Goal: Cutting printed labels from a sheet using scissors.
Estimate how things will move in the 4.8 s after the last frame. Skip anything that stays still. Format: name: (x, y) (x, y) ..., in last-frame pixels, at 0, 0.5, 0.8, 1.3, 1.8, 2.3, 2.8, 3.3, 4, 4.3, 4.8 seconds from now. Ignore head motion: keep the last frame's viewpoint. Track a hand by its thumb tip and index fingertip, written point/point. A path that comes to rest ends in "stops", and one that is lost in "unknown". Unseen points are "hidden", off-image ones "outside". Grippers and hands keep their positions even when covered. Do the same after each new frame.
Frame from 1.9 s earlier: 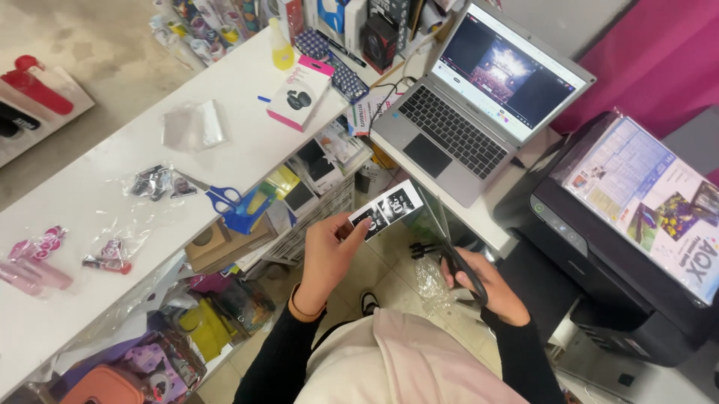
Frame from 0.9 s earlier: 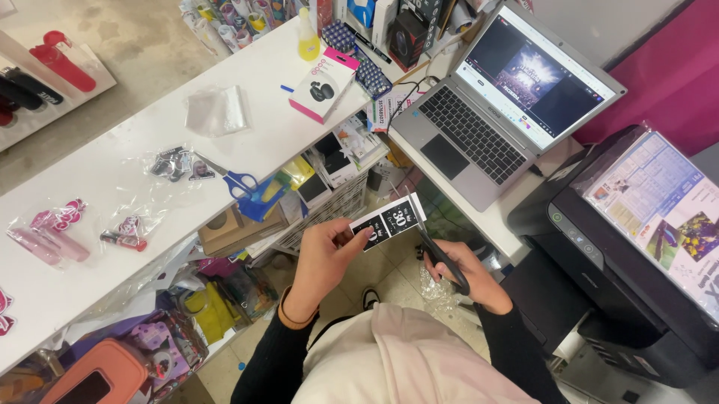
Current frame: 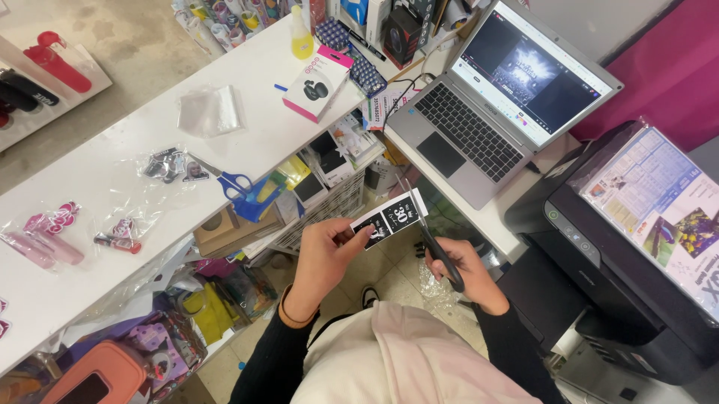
black-and-white printed label strip: (389, 219) (389, 220) (389, 221) (390, 223) (385, 225) (374, 231) (362, 246) (272, 291) (268, 309) stops
large black-handled scissors: (431, 240) (430, 240) (432, 240) (434, 241) (430, 240) (430, 234) (437, 205) (330, 296) (328, 308) stops
left hand: (368, 225)/(354, 253) (367, 228)/(355, 253) (367, 229)/(361, 246) (370, 233)/(360, 248) (365, 234)/(356, 250) (356, 239)/(346, 258) (362, 257)/(359, 249) (285, 282)/(293, 285) (278, 299)/(289, 312) stops
right hand: (427, 259)/(433, 273) (425, 262)/(434, 277) (424, 263)/(435, 277) (424, 264)/(434, 276) (422, 264)/(433, 278) (426, 261)/(422, 272) (384, 241)/(398, 236) (338, 320)/(339, 328) (335, 339)/(334, 340) (334, 339)/(339, 339) (330, 340)/(339, 338)

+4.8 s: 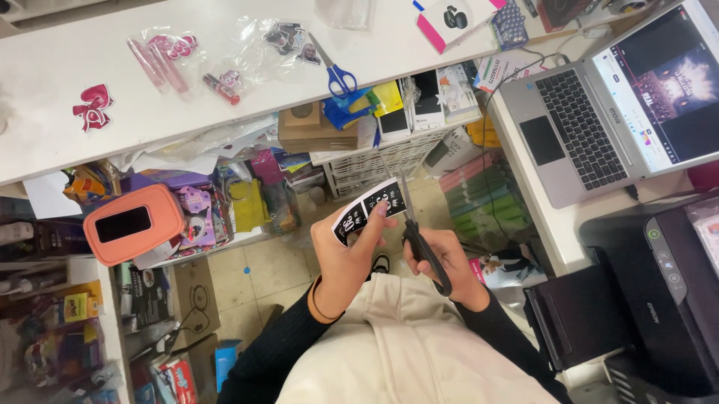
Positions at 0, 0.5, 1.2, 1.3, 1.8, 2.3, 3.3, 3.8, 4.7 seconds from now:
black-and-white printed label strip: (367, 209) (365, 209) (368, 211) (366, 211) (365, 212) (365, 212) (370, 212) (396, 224) (364, 188)
large black-handled scissors: (416, 233) (413, 229) (412, 226) (413, 227) (414, 233) (412, 230) (416, 228) (457, 195) (418, 220)
left hand: (382, 204)/(386, 219) (382, 202)/(385, 220) (385, 206)/(386, 226) (385, 206)/(386, 226) (385, 207)/(385, 229) (386, 206)/(386, 231) (391, 207)/(389, 227) (412, 227)/(399, 247) (365, 204)/(369, 214)
right hand: (416, 260)/(411, 267) (410, 260)/(410, 264) (408, 257)/(412, 268) (407, 258)/(414, 267) (413, 264)/(413, 270) (408, 262)/(413, 271) (412, 262)/(419, 275) (432, 233)/(431, 235) (427, 247)/(410, 256)

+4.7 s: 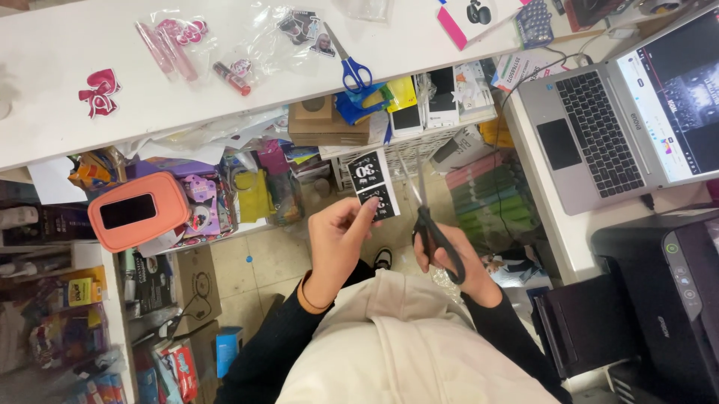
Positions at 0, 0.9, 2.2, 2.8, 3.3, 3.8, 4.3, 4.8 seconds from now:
black-and-white printed label strip: (373, 185) (376, 195) (377, 193) (401, 190) (480, 188) (661, 239) outside outside
large black-handled scissors: (427, 220) (410, 239) (411, 236) (430, 233) (490, 241) (635, 286) outside outside
left hand: (374, 202)/(377, 213) (378, 209)/(379, 225) (382, 207)/(383, 221) (407, 207)/(406, 222) (482, 205)/(480, 220) (634, 256)/(622, 270) (630, 270)/(611, 280) (610, 170)/(608, 166)
right hand: (436, 249)/(417, 257) (417, 269)/(407, 271) (410, 264)/(411, 272) (423, 264)/(429, 275) (477, 264)/(475, 281) (604, 296)/(588, 315) outside outside

